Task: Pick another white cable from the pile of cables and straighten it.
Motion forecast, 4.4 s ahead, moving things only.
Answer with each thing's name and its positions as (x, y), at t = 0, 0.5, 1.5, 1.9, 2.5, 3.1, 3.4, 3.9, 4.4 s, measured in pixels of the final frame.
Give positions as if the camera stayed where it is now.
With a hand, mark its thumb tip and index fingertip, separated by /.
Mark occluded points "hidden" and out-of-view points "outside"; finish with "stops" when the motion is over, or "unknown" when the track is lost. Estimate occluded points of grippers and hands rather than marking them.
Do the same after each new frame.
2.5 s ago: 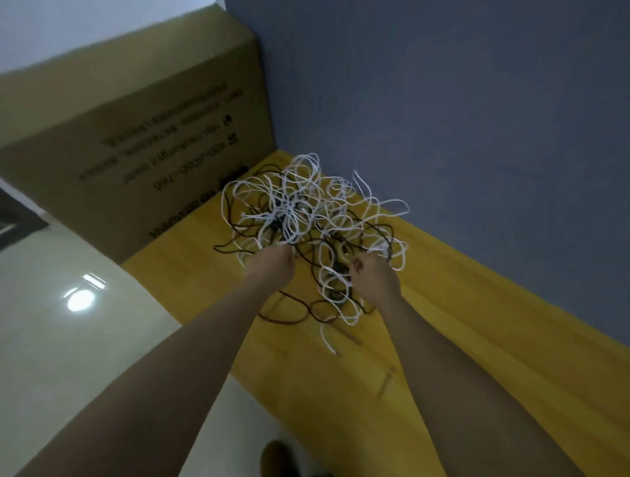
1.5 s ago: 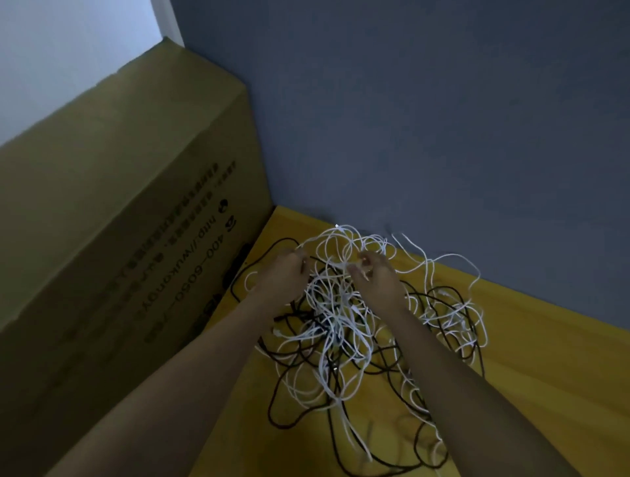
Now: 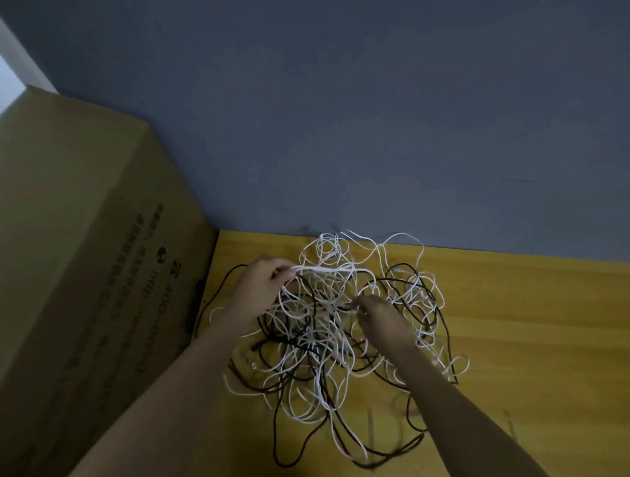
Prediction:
white cable: hidden (325, 238) (396, 165) outside outside outside (545, 225) (387, 335) (415, 321)
tangled pile of black and white cables: (330, 329) (327, 336) (385, 357) stops
left hand: (294, 269)/(296, 266) (281, 278)/(282, 271) (398, 192)/(384, 192) outside outside outside (539, 169)/(560, 206) (409, 289)/(403, 267) (433, 336)/(417, 345)
right hand: (362, 311)/(350, 302) (326, 225)/(320, 225) (404, 135)/(412, 127) outside outside outside (482, 259)/(464, 275) (384, 387)/(386, 382) (432, 351)/(446, 335)

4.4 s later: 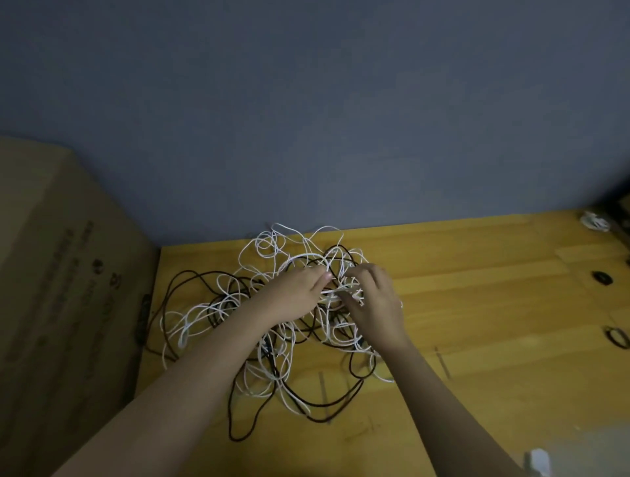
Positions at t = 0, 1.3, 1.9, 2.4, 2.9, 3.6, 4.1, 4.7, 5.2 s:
white cable: (320, 268) (312, 216) (277, 213) (320, 192) (265, 210) (340, 226) (310, 214) (329, 185) (303, 211)
left hand: (331, 272)/(325, 286) (296, 184)/(298, 208) (195, 168)/(214, 186) (259, 176)/(262, 203) (233, 134)/(248, 129) (321, 226)/(298, 260) (252, 185)/(256, 206) (316, 163)/(316, 192) (298, 137)/(304, 155)
right hand: (340, 290)/(346, 273) (312, 251)/(306, 255) (349, 264)/(351, 277) (363, 224)/(356, 241) (354, 313)/(334, 301) (362, 231)/(361, 237) (393, 249)/(376, 258) (332, 221)/(324, 215) (304, 239)/(292, 262)

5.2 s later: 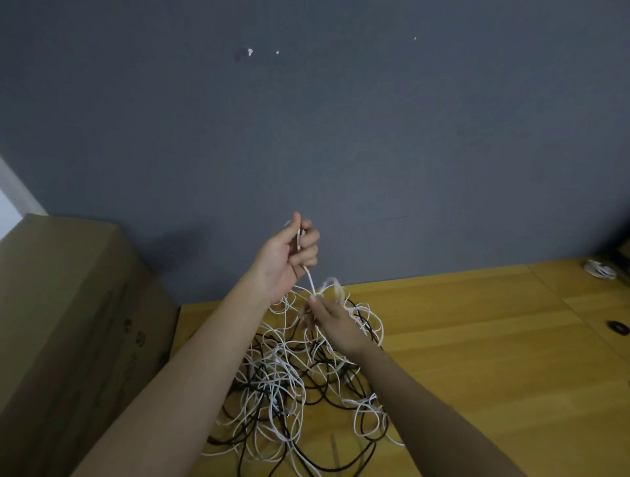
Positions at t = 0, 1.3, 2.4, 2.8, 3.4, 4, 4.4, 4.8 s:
white cable: (308, 273) (307, 249) (295, 228) (297, 248) (333, 237) (322, 240) (304, 299) (274, 297)
left hand: (303, 216)/(307, 230) (265, 225)/(256, 239) (300, 223)/(309, 243) (236, 235)/(239, 246) (252, 222)/(261, 232) (324, 232)/(321, 260) (293, 276)/(266, 313) (284, 278)/(293, 300)
right hand: (310, 297)/(300, 318) (388, 290)/(379, 289) (311, 277)/(323, 266) (385, 284)/(388, 278) (466, 269)/(467, 271) (332, 294)/(343, 261) (364, 268)/(348, 267) (293, 385)/(291, 377)

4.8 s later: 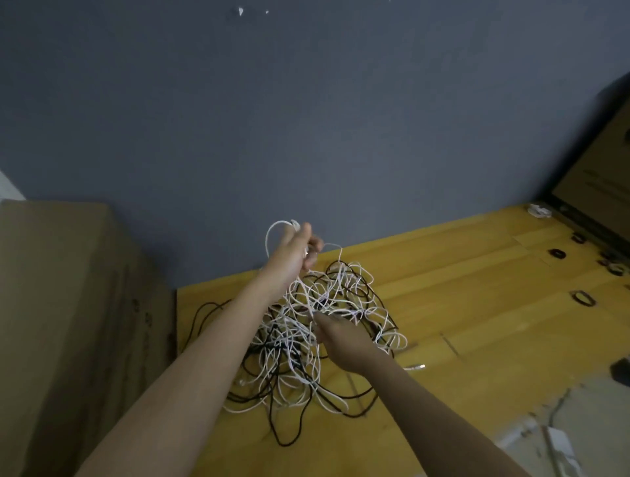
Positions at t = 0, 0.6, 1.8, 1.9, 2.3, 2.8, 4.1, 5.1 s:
white cable: (293, 246) (329, 298) (293, 232) (298, 231) (315, 255) (280, 249) (305, 204) (313, 14)
left hand: (306, 222)/(317, 241) (346, 301)/(335, 315) (289, 227)/(295, 244) (299, 225)/(304, 243) (309, 229)/(293, 260) (303, 239)/(305, 244) (315, 197)/(316, 222) outside/(310, 22)
right hand: (318, 325)/(314, 319) (334, 337)/(337, 320) (344, 265)/(357, 229) (315, 271)/(320, 249) (336, 250)/(332, 263) (322, 328)/(310, 311) (350, 258)/(349, 220) (369, 110)/(369, 119)

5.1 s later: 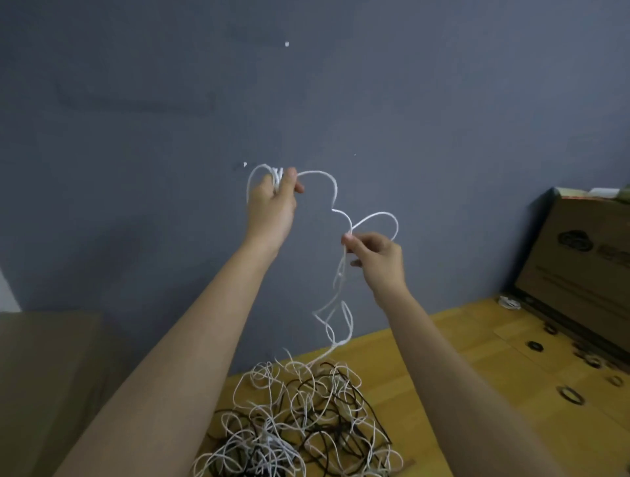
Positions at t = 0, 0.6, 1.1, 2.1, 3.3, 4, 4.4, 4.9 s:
white cable: (300, 182) (315, 302) (312, 330) (298, 313) (303, 348) (330, 377) (337, 374) (338, 379)
left hand: (288, 169)/(298, 190) (344, 318)/(330, 315) (317, 329)/(312, 339) (316, 329)/(312, 322) (333, 346)/(324, 368) (343, 340)/(320, 364) (337, 348)/(336, 372) (332, 349)/(326, 371)
right hand: (344, 239)/(344, 246) (338, 306)/(340, 317) (332, 345)/(328, 337) (303, 367)/(301, 355) (346, 371)/(343, 354) (324, 379)/(325, 360) (346, 367)/(332, 363) (347, 371)/(335, 370)

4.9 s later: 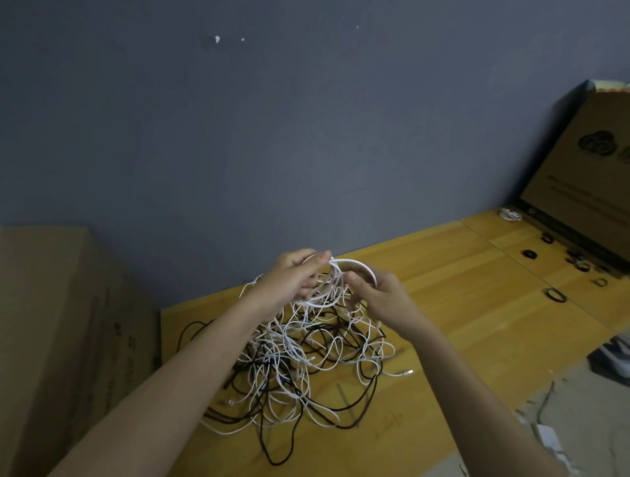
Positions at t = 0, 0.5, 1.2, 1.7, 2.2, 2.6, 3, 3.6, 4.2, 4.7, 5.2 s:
white cable: (335, 279) (325, 275) (336, 298) (327, 272) (301, 288) (322, 271) (312, 186) (315, 209) (295, 245) (308, 268) (263, 216)
left hand: (329, 251)/(322, 272) (319, 244)/(322, 262) (336, 287)/(329, 317) (324, 247)/(326, 270) (325, 293)/(306, 297) (327, 243)/(316, 269) (300, 154)/(294, 181) (298, 169)/(296, 203) (322, 259)/(308, 248) (324, 268)/(306, 271) (266, 208)/(270, 222)
right hand: (344, 272)/(333, 272) (334, 301)/(328, 325) (356, 281)/(365, 283) (329, 327)/(327, 332) (343, 316)/(337, 313) (364, 261)/(368, 267) (396, 178)/(383, 185) (377, 215)/(368, 228) (323, 314)/(311, 295) (356, 305)/(363, 320) (374, 289)/(371, 295)

